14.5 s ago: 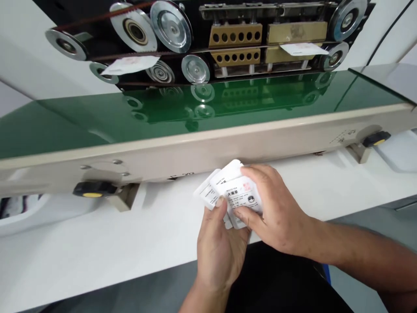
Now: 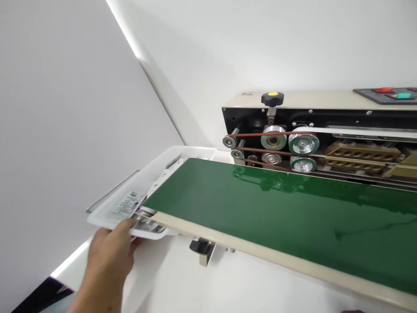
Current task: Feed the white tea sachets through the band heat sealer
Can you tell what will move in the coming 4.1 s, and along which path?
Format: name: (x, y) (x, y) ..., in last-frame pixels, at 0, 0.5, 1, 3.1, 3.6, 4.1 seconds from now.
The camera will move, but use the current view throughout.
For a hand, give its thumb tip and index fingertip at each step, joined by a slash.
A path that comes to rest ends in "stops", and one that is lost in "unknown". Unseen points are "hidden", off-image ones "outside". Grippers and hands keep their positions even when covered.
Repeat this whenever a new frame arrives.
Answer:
white plastic tray: (147, 193) (158, 184) hidden hidden hidden (285, 198)
left hand: (144, 214)/(141, 208) (158, 212)/(154, 217) outside/(312, 310) unknown

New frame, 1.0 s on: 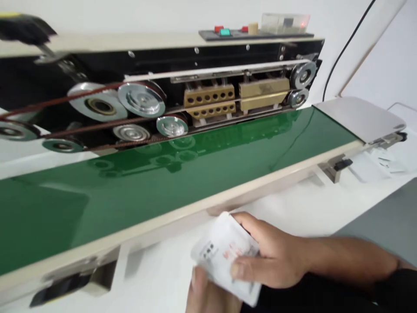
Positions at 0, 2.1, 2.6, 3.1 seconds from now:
stack of white tea sachets: (227, 256) hidden hidden (251, 257)
white tea sachet: hidden (369, 91) (320, 94) (313, 91)
right hand: (236, 278)/(220, 226) (359, 95)/(371, 81) (316, 95)/(322, 86) (279, 233)/(280, 197)

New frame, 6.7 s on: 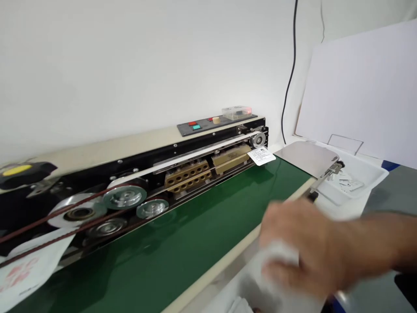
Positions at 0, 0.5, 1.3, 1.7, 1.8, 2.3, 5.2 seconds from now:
white tea sachet: hidden outside (258, 304) (250, 302) (247, 303) outside (275, 147)
right hand: (261, 253)/(269, 247) outside/(244, 275) (253, 287)/(256, 285) (254, 305)/(261, 264) (254, 306)/(264, 262) (255, 301)/(256, 296) (272, 140)/(276, 136)

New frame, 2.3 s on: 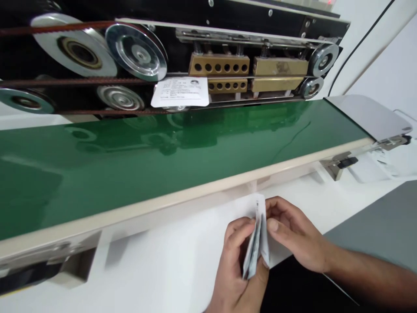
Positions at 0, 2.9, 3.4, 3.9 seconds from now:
stack of white tea sachets: (253, 246) hidden hidden (240, 238)
white tea sachet: (263, 228) (332, 92) (333, 86) (317, 89)
right hand: (266, 220)/(263, 218) (333, 82)/(339, 79) (325, 82)/(330, 83) (283, 203)/(287, 174)

